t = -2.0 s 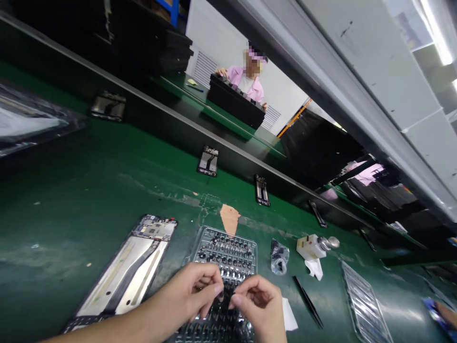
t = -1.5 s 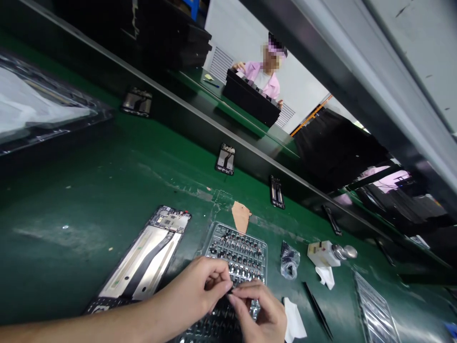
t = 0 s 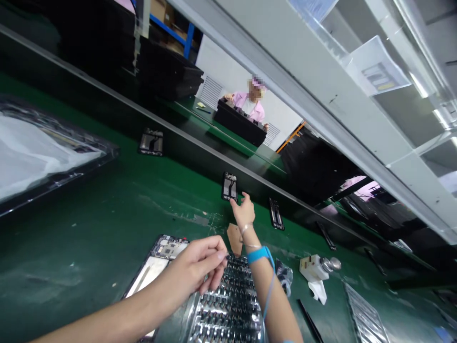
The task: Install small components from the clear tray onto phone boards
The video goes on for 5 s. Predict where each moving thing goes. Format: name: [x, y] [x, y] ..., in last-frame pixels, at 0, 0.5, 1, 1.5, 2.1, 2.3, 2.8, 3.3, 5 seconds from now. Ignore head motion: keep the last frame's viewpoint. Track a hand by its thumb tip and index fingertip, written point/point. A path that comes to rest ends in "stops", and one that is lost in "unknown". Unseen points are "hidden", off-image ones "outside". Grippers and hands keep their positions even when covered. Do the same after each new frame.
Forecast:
phone board with black flex cable: [229, 187] [236, 193] [268, 335] outside outside outside outside [274, 341] [254, 193]
clear tray of small components: [230, 300] [230, 300] [230, 300] [230, 300] [230, 300] [230, 300] [230, 300] [230, 300] [232, 286]
tiny black component: [227, 257] [224, 234] [249, 298] hidden hidden hidden hidden hidden hidden
left hand: [234, 252]/[224, 266] [224, 232]/[223, 242] [254, 294]/[245, 308] [244, 311]/[254, 315] [233, 318]/[245, 295] [239, 326]/[235, 319] [239, 324]/[232, 326] outside/[249, 295] [250, 193]/[248, 185]
right hand: [235, 200]/[243, 194] [244, 204]/[249, 200] [267, 289]/[262, 272] [258, 316]/[249, 295] [256, 315]/[247, 296] [248, 318]/[241, 319] [238, 323]/[240, 336] [257, 304]/[253, 317] [235, 338]/[246, 298]

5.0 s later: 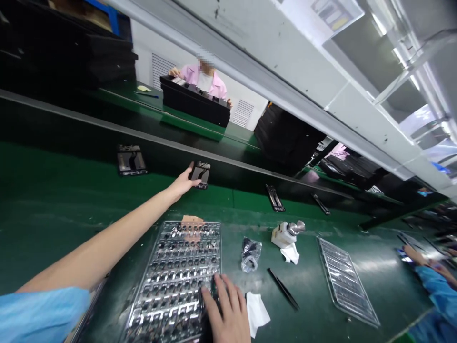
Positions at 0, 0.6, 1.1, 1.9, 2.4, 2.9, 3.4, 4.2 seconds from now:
phone board with black flex cable: [201, 174] [238, 189] stops
small plastic bag of black parts: [251, 254] [251, 254] [248, 255] [249, 256] [250, 256] [252, 257] [248, 254] [247, 263]
left hand: [204, 176]/[202, 167] [226, 314]/[247, 290] [256, 331]/[257, 287] stops
right hand: [192, 329]/[202, 287] [262, 263]/[262, 260] [260, 236]/[260, 234] [257, 241]/[257, 245] [252, 240]/[250, 240] [253, 244]/[250, 242] [253, 237]/[252, 236] [249, 279]/[245, 270]

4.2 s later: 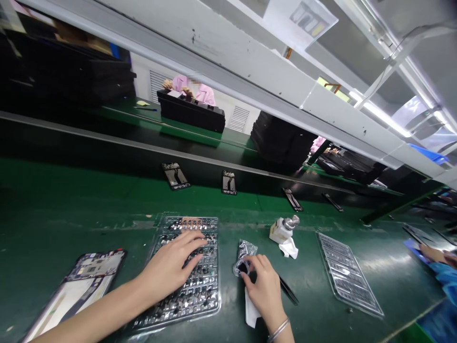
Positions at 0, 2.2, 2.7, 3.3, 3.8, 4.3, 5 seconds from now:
phone board with black flex cable: [176, 175] hidden outside stops
tiny black component: hidden hidden hidden [173, 312] hidden hidden [168, 342]

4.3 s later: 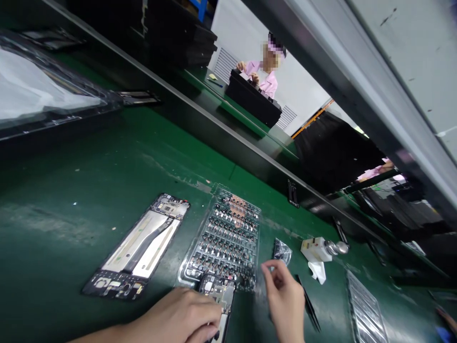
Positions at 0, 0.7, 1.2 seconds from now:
left hand: [214, 323]/[218, 338] [219, 303]/[215, 322] [221, 298]/[213, 310]
right hand: [264, 266]/[263, 271] [281, 273]/[280, 275] [273, 278]/[272, 278]

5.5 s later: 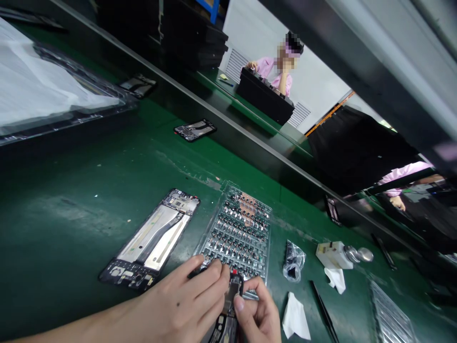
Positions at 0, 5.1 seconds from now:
phone board with black flex cable: [225, 314] [292, 171]

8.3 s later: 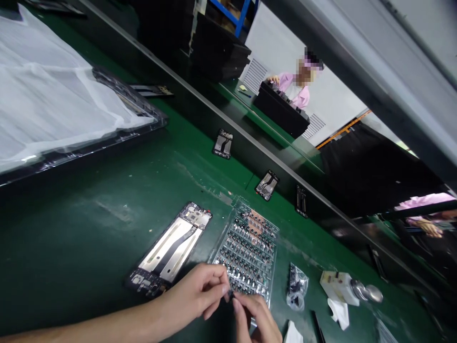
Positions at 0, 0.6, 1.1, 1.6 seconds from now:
phone board with black flex cable: [267, 185] [267, 185] [274, 186] [279, 181]
tiny black component: [231, 294] [232, 290] [229, 282] [228, 275]
left hand: [235, 285]/[226, 298] [233, 290]/[223, 306] [232, 276]/[224, 291] [232, 270]/[222, 283]
right hand: [235, 301]/[232, 301] [241, 290]/[238, 279] [271, 193]/[278, 192] [282, 191]/[287, 190]

